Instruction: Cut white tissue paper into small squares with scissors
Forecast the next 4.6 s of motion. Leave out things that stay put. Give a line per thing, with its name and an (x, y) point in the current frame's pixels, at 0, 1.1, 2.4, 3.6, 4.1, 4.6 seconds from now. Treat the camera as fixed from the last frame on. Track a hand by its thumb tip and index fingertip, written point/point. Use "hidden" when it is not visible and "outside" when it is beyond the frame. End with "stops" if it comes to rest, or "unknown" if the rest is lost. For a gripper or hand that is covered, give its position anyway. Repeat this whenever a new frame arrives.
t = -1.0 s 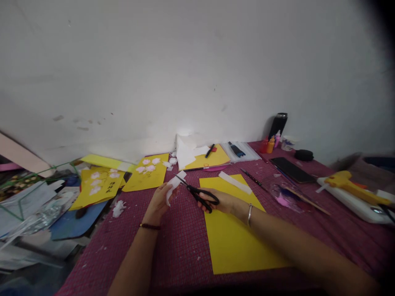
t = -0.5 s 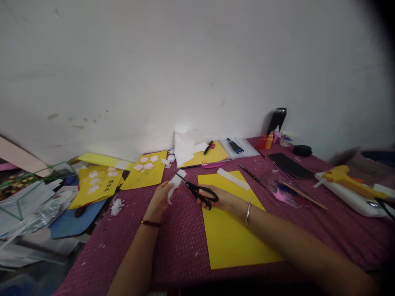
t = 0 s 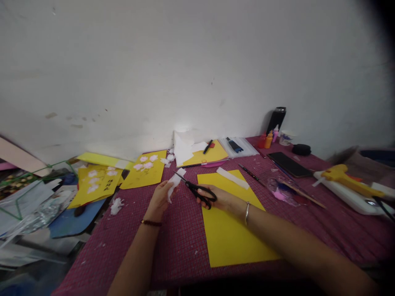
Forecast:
black-handled scissors: (194, 189) (193, 193) (195, 189) (192, 195) (197, 181) (298, 177)
white tissue strip: (175, 181) (173, 182) (173, 183) (173, 187) (174, 192) (174, 192)
left hand: (175, 182)/(174, 182) (176, 182)/(172, 175) (172, 185)/(168, 185) (176, 184)/(170, 178) (173, 185)/(170, 180) (189, 178)/(187, 177)
right hand: (197, 190)/(194, 194) (195, 197)/(192, 199) (195, 191)/(197, 194) (191, 200)/(190, 199) (206, 181)/(199, 186) (312, 175)/(282, 178)

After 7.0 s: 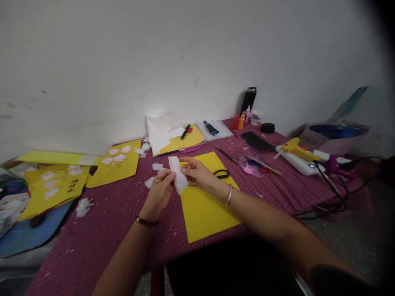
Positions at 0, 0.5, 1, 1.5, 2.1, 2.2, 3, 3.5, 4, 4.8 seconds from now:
black-handled scissors: (216, 175) (216, 175) (216, 175) (216, 175) (216, 175) (216, 175) (216, 175) (216, 175) (207, 182) (180, 178)
white tissue strip: (178, 174) (178, 178) (179, 182) (167, 176) (179, 179) (179, 179) (180, 179) (183, 179) (154, 173) (146, 172)
left hand: (176, 173)/(175, 176) (177, 174)/(176, 173) (185, 180)/(181, 175) (171, 178)/(170, 172) (185, 180)/(185, 172) (184, 181)/(186, 173) (180, 176)/(179, 183) (183, 178)/(182, 176) (154, 170)/(150, 172) (145, 171)/(144, 163)
right hand: (180, 172)/(179, 163) (179, 174)/(178, 165) (177, 178)/(180, 174) (192, 154)/(194, 156) (180, 173)/(180, 162) (181, 173)/(181, 162) (181, 172)/(182, 162) (180, 168)/(183, 170) (221, 188)/(211, 181) (183, 189)/(175, 175)

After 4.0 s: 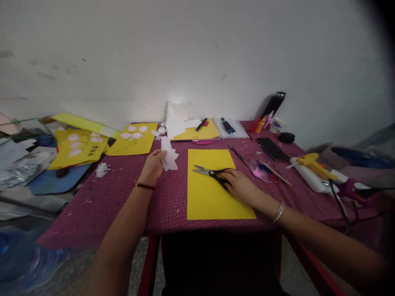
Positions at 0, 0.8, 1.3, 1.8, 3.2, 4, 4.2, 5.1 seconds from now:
black-handled scissors: (215, 173) (194, 162) (187, 160) (189, 162) (185, 166) (186, 161) (183, 163) (181, 159)
white tissue strip: (167, 154) (162, 151) (163, 157) (163, 163) (162, 168) (156, 151) (160, 153) (156, 154)
left hand: (169, 151)/(164, 152) (163, 149)/(162, 142) (165, 153)/(164, 142) (165, 151)/(167, 151) (168, 161)/(167, 162) (163, 155)/(161, 158) (165, 155)/(164, 158) (163, 157)/(162, 152)
right hand: (227, 182)/(219, 174) (194, 173)/(187, 160) (185, 168)/(180, 161) (185, 168)/(181, 164) (184, 175)/(182, 169) (185, 168)/(184, 168) (183, 171)/(182, 169) (186, 162)/(186, 169)

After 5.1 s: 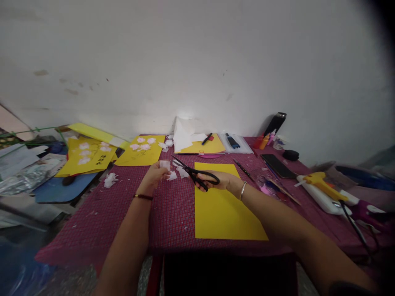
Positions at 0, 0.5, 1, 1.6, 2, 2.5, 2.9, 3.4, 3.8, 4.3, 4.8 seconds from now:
black-handled scissors: (194, 173) (219, 175) (218, 183) (239, 165) (234, 168) (246, 175) (236, 178) (225, 177) stops
blank yellow paper sheet: (224, 201) (224, 201) (224, 201) (219, 203) (219, 200) (217, 188) (221, 193) stops
left hand: (172, 170)/(170, 164) (176, 167)/(175, 161) (183, 175)/(181, 166) (193, 229)/(210, 209) (201, 213)/(209, 205) (211, 193)/(211, 194) (210, 196)/(215, 198) (188, 176)/(192, 174) (179, 171)/(181, 171) (175, 124)/(174, 124) (169, 141)/(168, 142)
right hand: (197, 176)/(195, 183) (221, 182)/(217, 172) (228, 191)/(220, 179) (241, 173)/(238, 165) (237, 175)/(233, 166) (254, 185)/(247, 172) (244, 187)/(237, 174) (234, 184)/(229, 174) (231, 184)/(227, 177) (234, 182)/(228, 175) (232, 179)/(227, 176)

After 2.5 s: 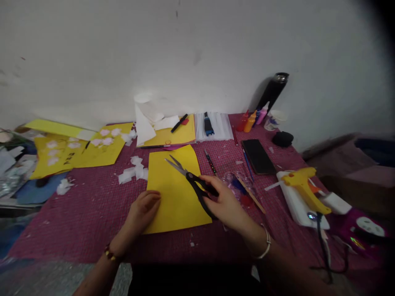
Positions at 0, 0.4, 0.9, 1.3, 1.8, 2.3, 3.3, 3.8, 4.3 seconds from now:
black-handled scissors: (194, 182) (188, 181) (182, 176) stops
left hand: (159, 199)/(161, 198) (156, 203)/(162, 205) (142, 177)/(148, 174) (134, 171)/(138, 170) (125, 113)/(127, 111) (129, 132)/(131, 132) (121, 132)/(124, 132) unknown
right hand: (201, 195)/(196, 177) (195, 192)/(190, 177) (191, 185)/(187, 173) (190, 183)/(188, 175) (191, 182)/(186, 174) (190, 179)/(186, 174) stops

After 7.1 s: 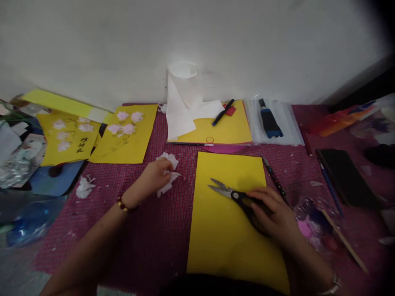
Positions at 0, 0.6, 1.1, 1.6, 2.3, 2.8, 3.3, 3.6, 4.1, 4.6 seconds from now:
bunch of white tissue scraps: (167, 173) (161, 165) (154, 172) stops
large white tissue sheet: (209, 110) (209, 110) (209, 110) (211, 98) (193, 147) (228, 237) (253, 199) (256, 206) (244, 228) (238, 250)
folded white tissue piece: hidden hidden hidden hidden hidden hidden (197, 213) (166, 183) (186, 222) (186, 222)
left hand: (168, 175)/(170, 176) (165, 173)/(165, 154) (190, 153)/(193, 139) (210, 108)/(211, 111) (190, 139)/(190, 136) (235, 229)/(226, 209) (202, 202)/(199, 186) (170, 180)/(170, 182) (225, 230)/(225, 220) (227, 244)/(227, 223)
right hand: (253, 205)/(247, 197) (253, 206)/(246, 198) (255, 204)/(246, 196) (255, 205)/(245, 201) (255, 223)/(242, 204) (260, 265)/(248, 216) (250, 198)/(243, 191) (254, 202)/(247, 195) (242, 227)/(235, 208) (242, 251)/(230, 215)

